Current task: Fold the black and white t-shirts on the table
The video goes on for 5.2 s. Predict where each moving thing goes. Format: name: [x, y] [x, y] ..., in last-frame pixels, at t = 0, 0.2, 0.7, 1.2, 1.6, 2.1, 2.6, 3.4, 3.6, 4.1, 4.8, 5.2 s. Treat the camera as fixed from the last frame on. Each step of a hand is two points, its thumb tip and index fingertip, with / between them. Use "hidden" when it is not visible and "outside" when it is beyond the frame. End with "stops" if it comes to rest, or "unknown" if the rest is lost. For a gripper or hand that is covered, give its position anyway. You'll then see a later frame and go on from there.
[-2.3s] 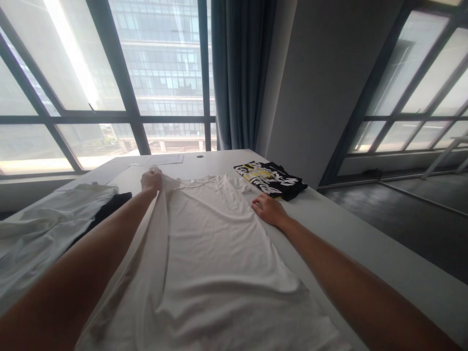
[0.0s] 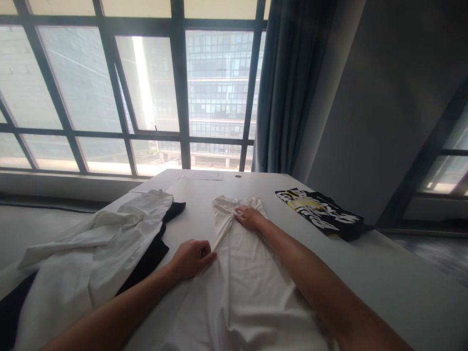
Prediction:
white t-shirt: [245, 261] [244, 260] [246, 268] [244, 257] [241, 241] [246, 238] [251, 247] [255, 255] [256, 255] [255, 254] [254, 259] [252, 262]
left hand: [214, 254]/[206, 260] [214, 253]/[206, 259] [214, 252]/[206, 258] [215, 245]/[212, 245] [212, 248]/[212, 237] [210, 260]/[208, 238] [196, 268]/[195, 246] [255, 321]/[257, 301] [236, 329]/[235, 306] [218, 321]/[216, 325] [217, 332]/[209, 331] [212, 325]/[204, 326]
right hand: [236, 216]/[235, 211] [236, 208]/[237, 213] [237, 233]/[235, 217] [230, 225]/[232, 216] [233, 209]/[235, 205] [265, 239]/[273, 227] [316, 273]/[308, 257] [286, 304]/[288, 290] [295, 297]/[293, 284] [310, 300]/[298, 291] [279, 319]/[280, 298] [280, 301]/[277, 298]

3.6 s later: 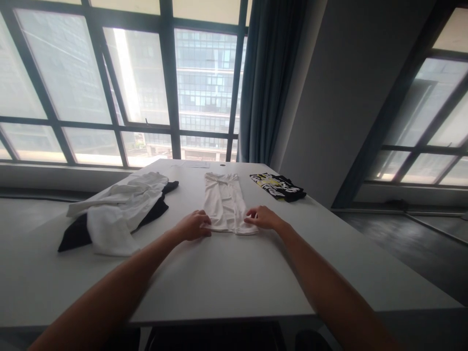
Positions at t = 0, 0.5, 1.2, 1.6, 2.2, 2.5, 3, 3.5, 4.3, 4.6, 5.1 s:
left hand: [211, 233]/[211, 226] [201, 231]/[201, 234] [201, 234]/[196, 234] [198, 228]/[194, 230] [211, 236]/[218, 227] [211, 232]/[217, 229] [208, 235]/[210, 232] [204, 233]/[207, 235] [203, 226]/[208, 224] [206, 229]/[213, 228] [201, 201]/[202, 206]
right hand: [245, 221]/[246, 219] [252, 222]/[248, 221] [234, 230]/[238, 225] [236, 223]/[236, 224] [236, 219]/[237, 221] [229, 219]/[232, 221] [234, 222]/[236, 211] [245, 227]/[239, 219] [247, 218]/[241, 217] [249, 230]/[241, 228] [245, 200]/[243, 202]

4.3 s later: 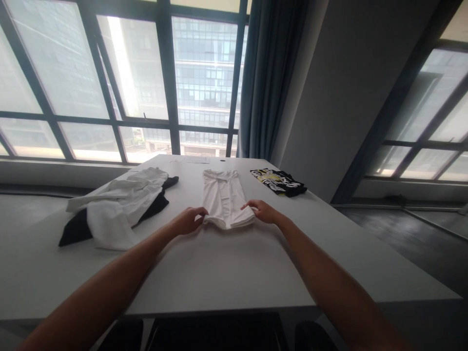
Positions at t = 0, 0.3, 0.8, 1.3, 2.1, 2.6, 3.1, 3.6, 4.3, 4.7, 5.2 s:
left hand: [204, 220]/[209, 218] [207, 223]/[214, 222] [202, 195]/[203, 200] [203, 213]/[205, 210] [213, 216]/[207, 206] [216, 214]/[210, 203] [210, 213]/[201, 203] [227, 226]/[223, 213] [208, 212]/[202, 202] [197, 209]/[198, 205] [201, 210]/[203, 202]
right hand: [248, 212]/[242, 212] [250, 224]/[242, 222] [247, 194]/[244, 196] [245, 212]/[242, 208] [230, 211]/[233, 203] [230, 209]/[232, 200] [235, 208]/[240, 201] [221, 221]/[222, 210] [236, 210]/[238, 203] [246, 210]/[244, 204] [246, 210]/[245, 205]

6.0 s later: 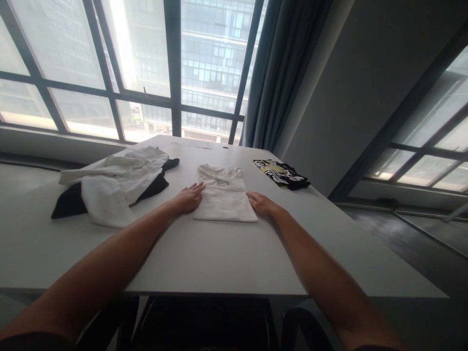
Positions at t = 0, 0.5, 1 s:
white t-shirt: [224, 193] [225, 194] [230, 186]
left hand: [201, 197]/[206, 188] [203, 208]/[210, 205] [206, 172]/[202, 183]
right hand: [250, 200]/[245, 193] [250, 209]/[244, 204] [261, 172]/[256, 173]

